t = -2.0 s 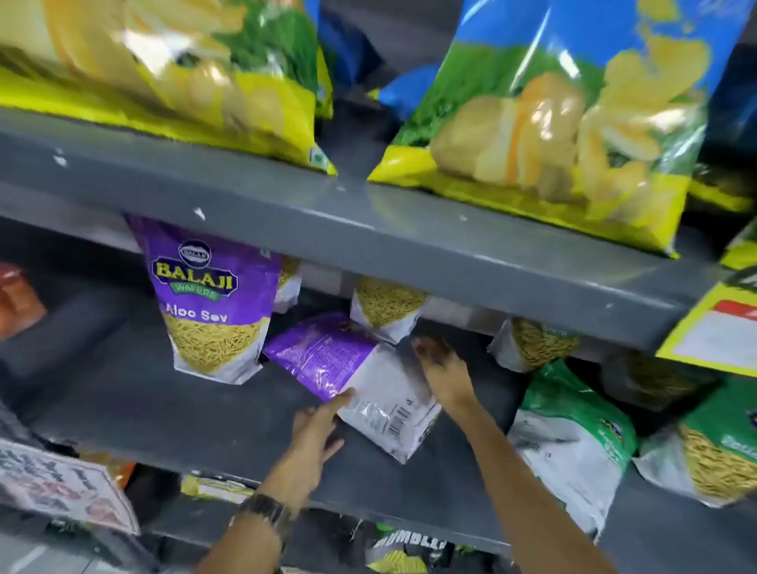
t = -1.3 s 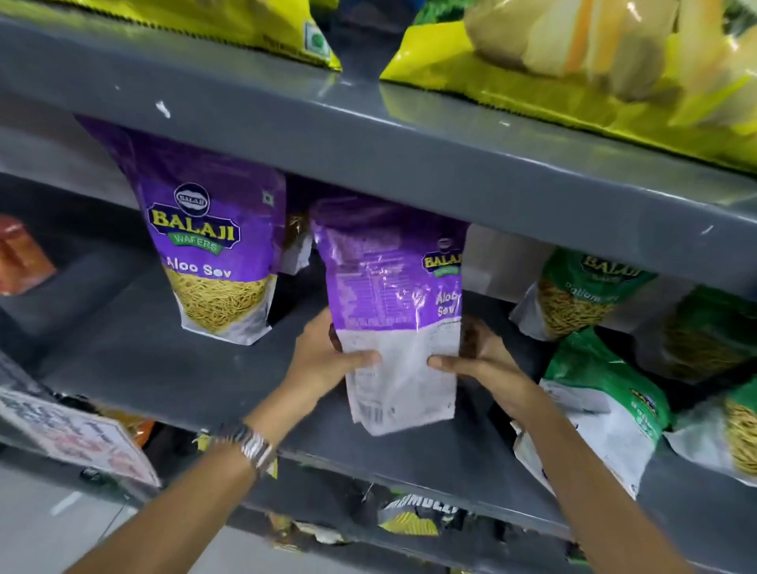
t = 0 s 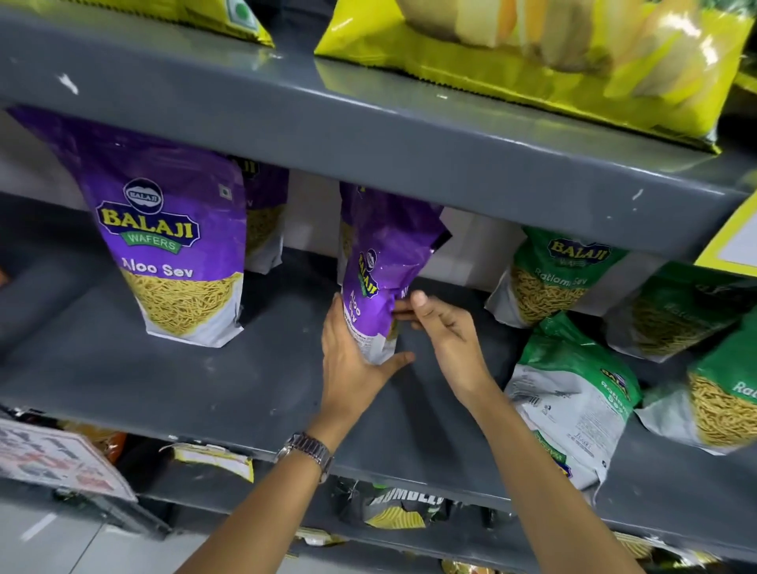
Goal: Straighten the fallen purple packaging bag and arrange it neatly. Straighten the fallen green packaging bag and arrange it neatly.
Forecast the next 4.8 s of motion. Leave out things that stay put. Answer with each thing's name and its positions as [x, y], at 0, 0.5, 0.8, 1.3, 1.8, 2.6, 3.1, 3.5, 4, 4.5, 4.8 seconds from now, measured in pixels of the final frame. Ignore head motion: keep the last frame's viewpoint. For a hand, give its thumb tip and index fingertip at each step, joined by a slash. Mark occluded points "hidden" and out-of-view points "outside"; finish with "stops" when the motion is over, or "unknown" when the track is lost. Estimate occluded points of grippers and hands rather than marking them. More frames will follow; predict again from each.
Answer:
purple Balaji Aloo Sev bag: [384, 275] [379, 287] [378, 275] [381, 276] [378, 277] [363, 290] stops
green Balaji Ratlami Sev bag: [574, 400] [574, 400] [574, 400] [574, 400] [574, 400] [574, 400] [575, 407] [596, 409] [614, 349] [620, 350] [638, 354]
left hand: [415, 356]/[346, 290] [372, 347]/[323, 289] [337, 337]/[328, 292] [347, 337]/[334, 290] [334, 336]/[329, 290] [334, 356]/[304, 324] [558, 401]/[535, 417] [555, 438]/[533, 415] [548, 392]/[544, 349] [539, 382]/[514, 338] [546, 391]/[553, 372]
right hand: [413, 300]/[390, 307] [378, 297]/[415, 249] [401, 324]/[433, 269] [379, 331]/[406, 303] [377, 334]/[396, 309] [453, 325]/[489, 299] [609, 405]/[618, 417] [618, 423]/[625, 416] [632, 378]/[672, 346] [633, 383]/[673, 353] [626, 384]/[671, 366]

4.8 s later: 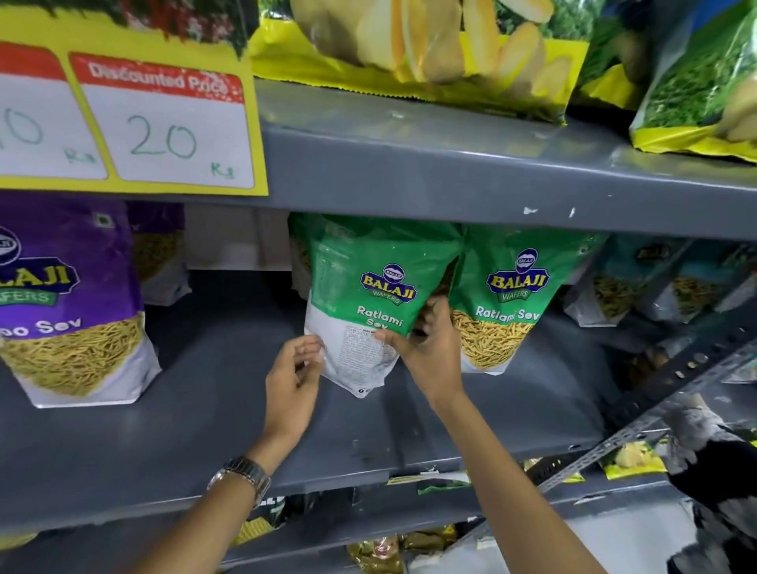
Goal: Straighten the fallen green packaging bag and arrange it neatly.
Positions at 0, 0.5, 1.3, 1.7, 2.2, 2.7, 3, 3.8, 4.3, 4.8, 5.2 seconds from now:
green Balaji Ratlami Sev bag: [373, 302] [347, 298] [354, 295] [358, 296] stops
green Balaji Ratlami Sev bag: [511, 296] [511, 296] [511, 296] [511, 296] [511, 296] [511, 296] [498, 290] [552, 334] [557, 340] [574, 343] [574, 343]
left hand: [320, 359]/[319, 338] [369, 377]/[326, 321] [317, 362]/[309, 316] [328, 360]/[321, 322] [331, 363]/[321, 325] [445, 418]/[434, 371] [477, 366]/[448, 313] [530, 422]/[495, 381] [528, 432]/[493, 373] [317, 366]/[255, 327] [339, 365]/[314, 324]
right hand: [370, 334]/[410, 306] [352, 321]/[369, 310] [376, 331]/[396, 300] [373, 338]/[397, 306] [379, 342]/[389, 308] [518, 336]/[549, 324] [494, 354]/[517, 313] [551, 409]/[559, 369] [561, 418]/[569, 372] [385, 386]/[406, 351] [371, 371]/[383, 334]

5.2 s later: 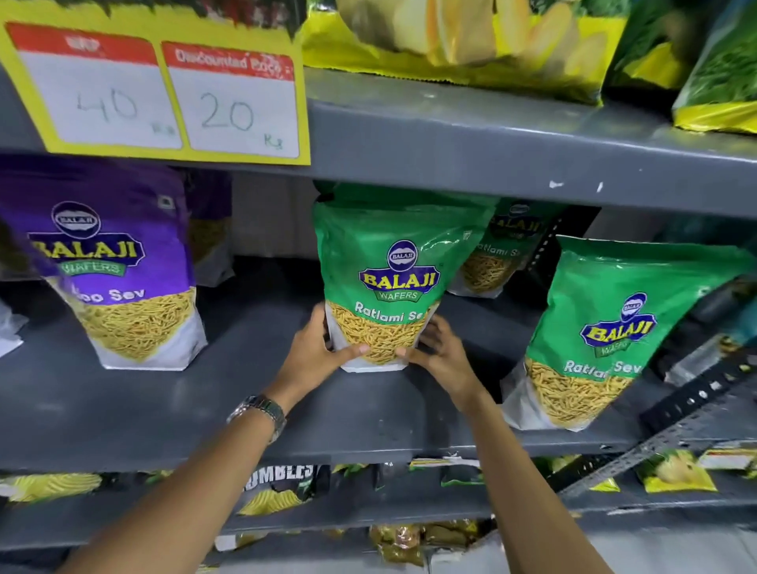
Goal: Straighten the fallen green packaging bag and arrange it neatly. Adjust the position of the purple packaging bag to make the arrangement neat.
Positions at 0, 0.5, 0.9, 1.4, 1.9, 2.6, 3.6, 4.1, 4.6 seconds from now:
purple Balaji Aloo Sev bag: [109, 263] [109, 263] [109, 263] [109, 263] [109, 263] [109, 263] [119, 260] [91, 308] [86, 313]
green Balaji Ratlami Sev bag: [390, 282] [412, 319] [420, 334] [418, 336] [418, 339] [410, 337] [414, 351] stops
left hand: [368, 347]/[345, 307] [384, 396]/[357, 354] [388, 417]/[364, 367] [389, 420]/[363, 366] [389, 420]/[363, 366] [382, 421]/[342, 350] [111, 351]/[99, 311] [77, 406]/[80, 353] [58, 413]/[74, 355]
right hand: [398, 355]/[412, 320] [415, 396]/[431, 362] [419, 412]/[439, 373] [421, 417]/[439, 374] [423, 416]/[439, 372] [414, 415]/[430, 366] [163, 355]/[175, 321] [130, 405]/[164, 366] [126, 412]/[167, 374]

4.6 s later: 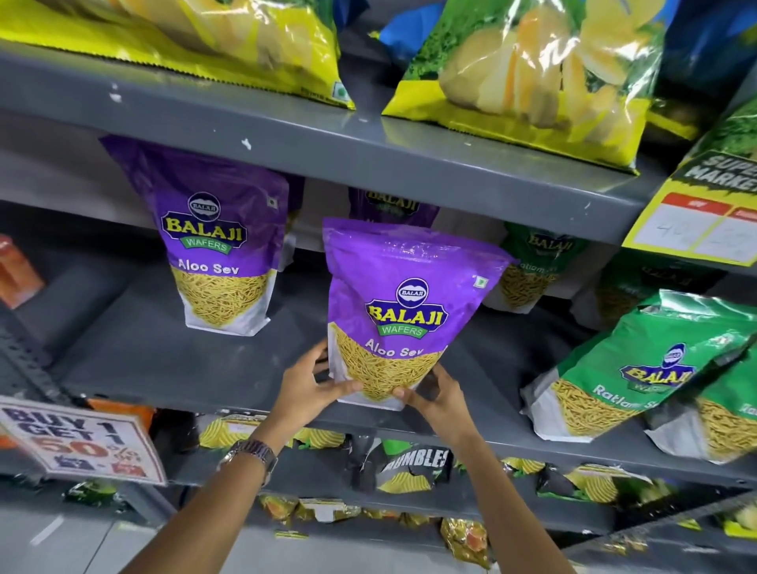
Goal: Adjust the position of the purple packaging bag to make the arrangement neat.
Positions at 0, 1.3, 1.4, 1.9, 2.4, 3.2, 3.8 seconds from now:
purple Balaji Aloo Sev bag: [211, 237] [211, 237] [211, 237] [211, 237] [212, 229] [171, 277] [168, 280]
left hand: [364, 384]/[343, 340] [361, 382]/[342, 336] [360, 382]/[341, 336] [307, 349]/[276, 312] [202, 300]/[183, 260] [152, 351]/[150, 306] [154, 351]/[144, 308]
right hand: [392, 391]/[407, 365] [397, 395]/[414, 367] [401, 394]/[415, 366] [391, 431]/[424, 399] [230, 319]/[261, 275] [207, 366]/[236, 326] [207, 369]/[232, 332]

